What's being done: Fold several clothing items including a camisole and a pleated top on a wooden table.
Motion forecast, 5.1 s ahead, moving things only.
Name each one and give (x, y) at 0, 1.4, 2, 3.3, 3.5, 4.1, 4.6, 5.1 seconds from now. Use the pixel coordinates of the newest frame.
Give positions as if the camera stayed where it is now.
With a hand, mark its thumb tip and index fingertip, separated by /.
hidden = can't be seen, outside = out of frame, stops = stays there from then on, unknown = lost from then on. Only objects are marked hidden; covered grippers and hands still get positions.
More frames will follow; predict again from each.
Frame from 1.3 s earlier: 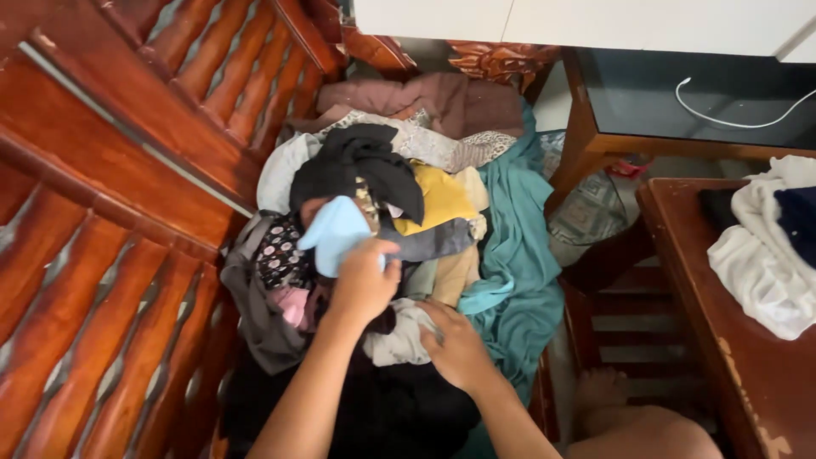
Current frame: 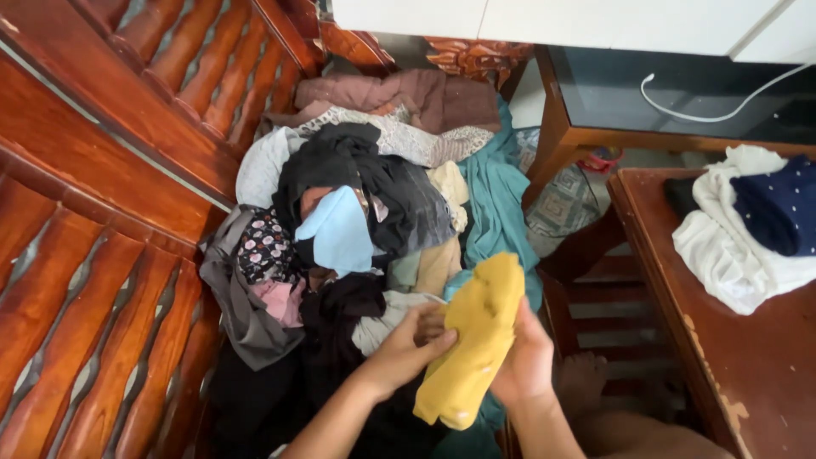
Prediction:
yellow ribbed top: (472, 339) outside (790, 224) stops
gray denim pants: (414, 210) (414, 210) (414, 210) (406, 191) (442, 171) (815, 321) outside outside
left hand: (451, 334)/(444, 307) outside (649, 235)/(635, 205) (385, 166)/(367, 162) (419, 141)/(395, 138) (765, 253)/(705, 239) outside outside
right hand: (525, 299)/(485, 284) outside (711, 285)/(724, 296) (477, 340)/(482, 327) (491, 316)/(491, 306) (552, 314)/(543, 296) outside outside

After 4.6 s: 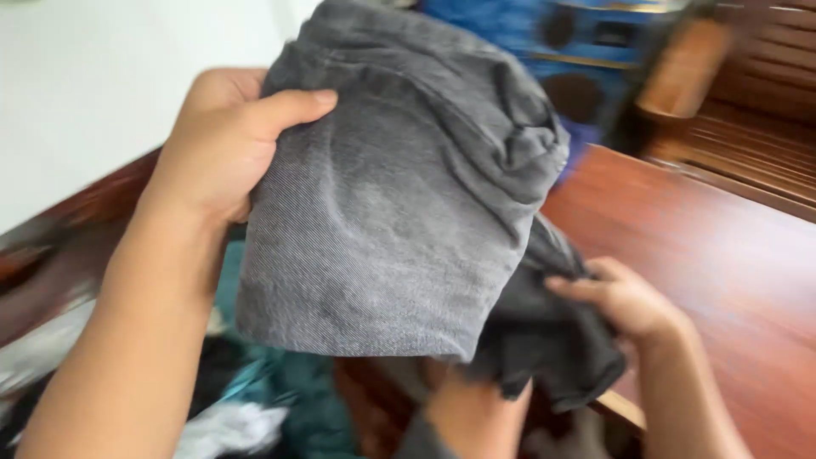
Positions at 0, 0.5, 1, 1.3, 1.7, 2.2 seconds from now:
gray denim pants: (408, 210) (682, 326) (726, 328) (717, 322) (700, 327) (752, 343)
left hand: (321, 98)/(329, 108) (541, 237)/(523, 216) (668, 265)/(664, 238) (663, 214)/(665, 219) (679, 229)/(684, 224) (714, 323)/(687, 306)
right hand: (553, 285)/(551, 283) outside (639, 337)/(697, 336) (645, 350)/(692, 326) (664, 356)/(704, 342) outside

